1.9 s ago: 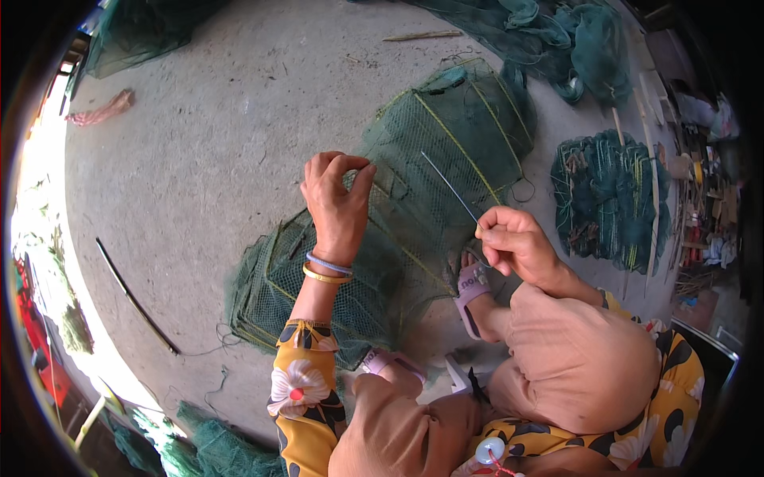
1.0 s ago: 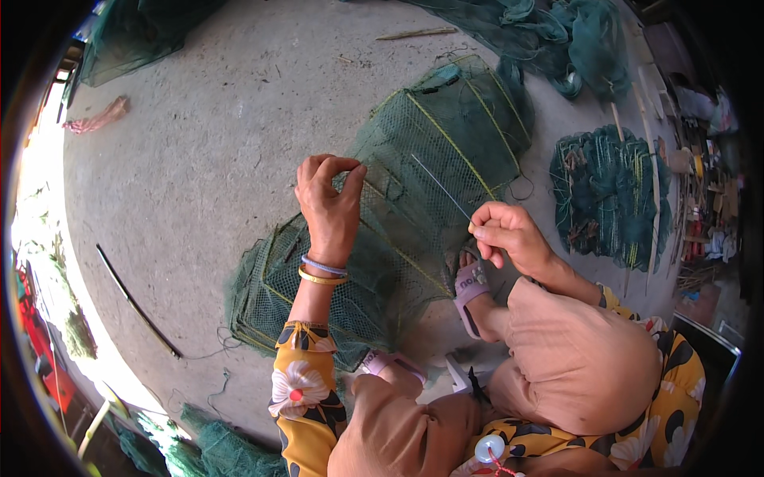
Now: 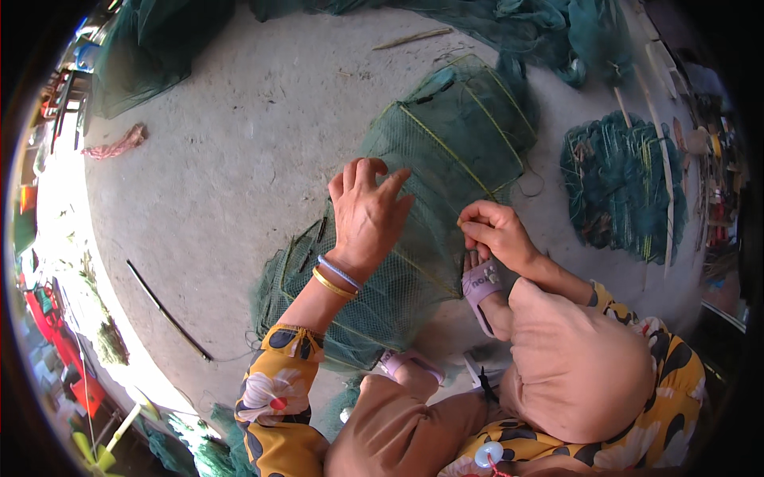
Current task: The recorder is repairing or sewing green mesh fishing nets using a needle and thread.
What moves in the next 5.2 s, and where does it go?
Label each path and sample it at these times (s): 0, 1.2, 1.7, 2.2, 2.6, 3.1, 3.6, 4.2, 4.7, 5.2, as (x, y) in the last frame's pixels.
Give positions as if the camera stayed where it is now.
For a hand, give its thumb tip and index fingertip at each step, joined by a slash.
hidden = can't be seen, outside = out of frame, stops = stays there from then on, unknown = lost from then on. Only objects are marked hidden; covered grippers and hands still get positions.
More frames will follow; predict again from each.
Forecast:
long metal needle: hidden (555, 43) (656, 133) (673, 154) (675, 156) (632, 226) (592, 199) (517, 161) (477, 158) (507, 196)
green thread: hidden (469, 137) (517, 161) (519, 164) (517, 165) (472, 220) (483, 230) (446, 209) (430, 207) (432, 214)
left hand: (405, 201)/(406, 173) (407, 193)/(405, 185) (434, 240)/(427, 227) (440, 219)/(433, 193) (428, 211)/(434, 205) (430, 203)/(429, 204) (427, 186)/(434, 188) (425, 207)/(429, 207) (434, 205)/(436, 203) (429, 214)/(415, 201)
right hand: (464, 227)/(460, 226) (544, 79)/(517, 91) (650, 149)/(629, 135) (668, 165)/(651, 151) (668, 170)/(652, 156) (625, 248)/(614, 251) (547, 262)/(541, 270) (469, 206)/(465, 207) (437, 204)/(440, 205) (446, 226)/(449, 223)

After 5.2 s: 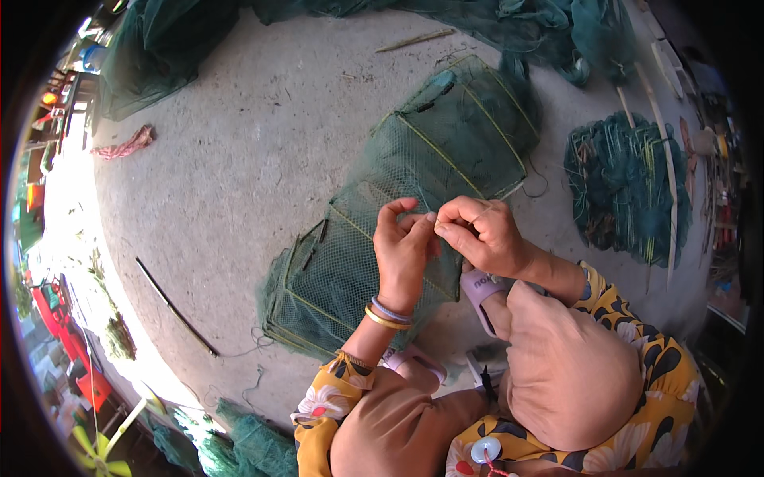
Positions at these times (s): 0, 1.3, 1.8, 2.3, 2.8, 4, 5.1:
long metal needle: (504, 197) (471, 156) (447, 173) (456, 161) (434, 162) (476, 163) (446, 252)
green thread: (431, 215) (420, 212) (424, 223) (419, 218) (416, 224) (397, 204) (404, 215)
left hand: (428, 215)/(415, 202) (414, 220)/(424, 228) (423, 228)/(431, 233) (418, 227)/(423, 230) (423, 230)/(420, 227) (388, 208)/(396, 211) (404, 218)/(404, 219)
right hand: (443, 227)/(446, 224) (439, 205)/(443, 204) (425, 215)/(429, 215) (430, 224)/(429, 222) (424, 222)/(420, 216) (408, 200)/(405, 194) (420, 216)/(417, 212)

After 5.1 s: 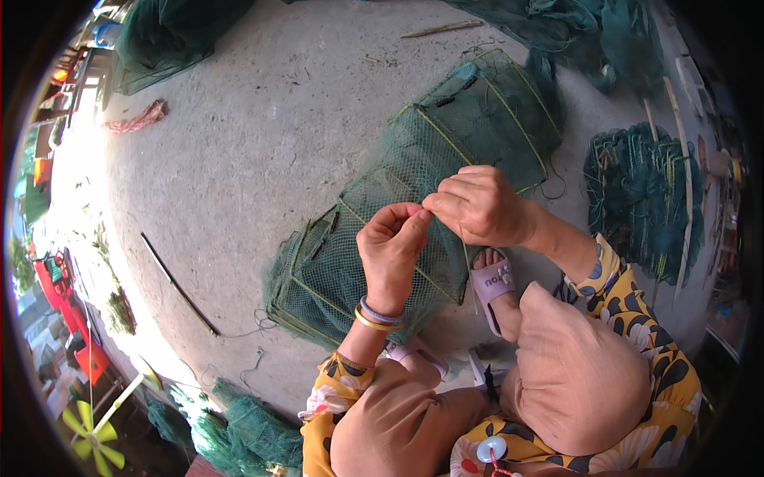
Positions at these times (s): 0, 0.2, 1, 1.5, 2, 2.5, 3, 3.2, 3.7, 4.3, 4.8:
long metal needle: (464, 248) (506, 189) (484, 151) (495, 247) (499, 187) (475, 148) (500, 166) (446, 172) (502, 187) (572, 211) (604, 266)
green thread: (424, 206) (426, 208) (426, 210) (422, 205) (418, 209) (418, 216) (419, 213) (422, 217) (426, 215) (475, 238) (504, 252)
left hand: (424, 210)/(423, 211) (422, 210)/(422, 212) (417, 213)/(416, 210) (420, 208)/(423, 210) (409, 216)/(414, 222) (407, 225)/(415, 227) (408, 225)/(414, 227) unknown
right hand: (440, 209)/(438, 204) (435, 207)/(428, 197) (433, 208)/(435, 208) (432, 201)/(437, 199) (442, 201)/(436, 186) (424, 206)/(425, 216) (434, 196)/(435, 194) (429, 204)/(424, 200) (435, 194)/(437, 192) (501, 263)/(498, 275) (528, 293)/(534, 297)

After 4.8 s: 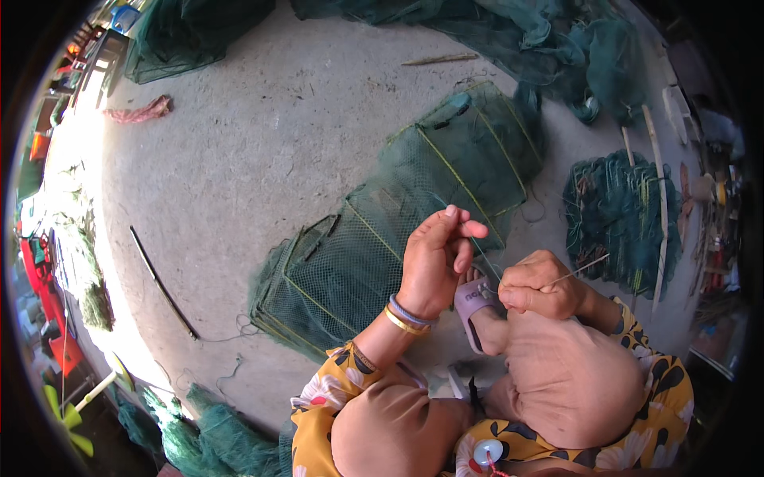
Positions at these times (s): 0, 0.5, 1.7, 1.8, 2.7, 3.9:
long metal needle: (578, 271) (641, 287) hidden hidden (450, 218) (442, 217)
green thread: (486, 260) (519, 248) hidden hidden (432, 196) (436, 188)
left hand: (449, 207)/(462, 215) (445, 188)/(457, 199) (417, 215)/(410, 197) (412, 217)/(406, 203) (406, 226)/(406, 221) (411, 220)/(409, 194)
right hand: (507, 296)/(513, 302) (569, 304)/(573, 306) (548, 236)/(543, 222) (517, 256)/(510, 249) (478, 247)/(477, 254) (469, 241)/(462, 241)

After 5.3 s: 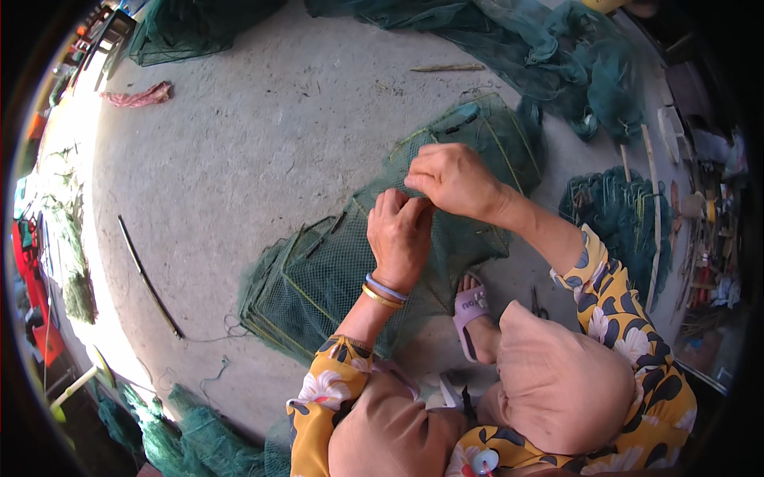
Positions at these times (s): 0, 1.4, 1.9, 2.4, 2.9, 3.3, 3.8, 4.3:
green thread: (418, 196) (457, 200) (437, 202) (460, 226) (476, 252) (464, 235) (442, 210) hidden
green mesh fish trap with yellow ribs: (394, 224) hidden (391, 225) (387, 230) (402, 228) (412, 219) (412, 219) (403, 220)
right hand: (412, 172)/(418, 166) (500, 194)/(498, 189) (470, 214)/(462, 205) (597, 278)/(576, 271) (577, 332)/(572, 336) (576, 342)/(572, 344) (467, 216)/(460, 220) (453, 249)/(457, 246)

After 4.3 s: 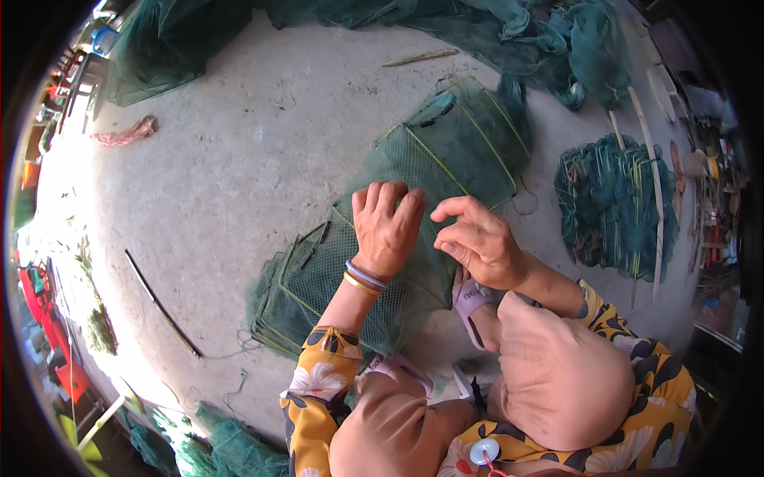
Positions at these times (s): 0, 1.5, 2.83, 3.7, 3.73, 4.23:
left hand: (422, 206)/(421, 192) (397, 217)/(383, 199) (393, 221)/(383, 202) (398, 217)/(391, 196) (399, 216)/(392, 195) (408, 209)/(404, 191)
right hand: (442, 244)/(445, 241) (537, 230)/(529, 224) (475, 212)/(478, 225) (463, 221)/(459, 231) (462, 222)/(458, 232) (466, 230)/(459, 240)

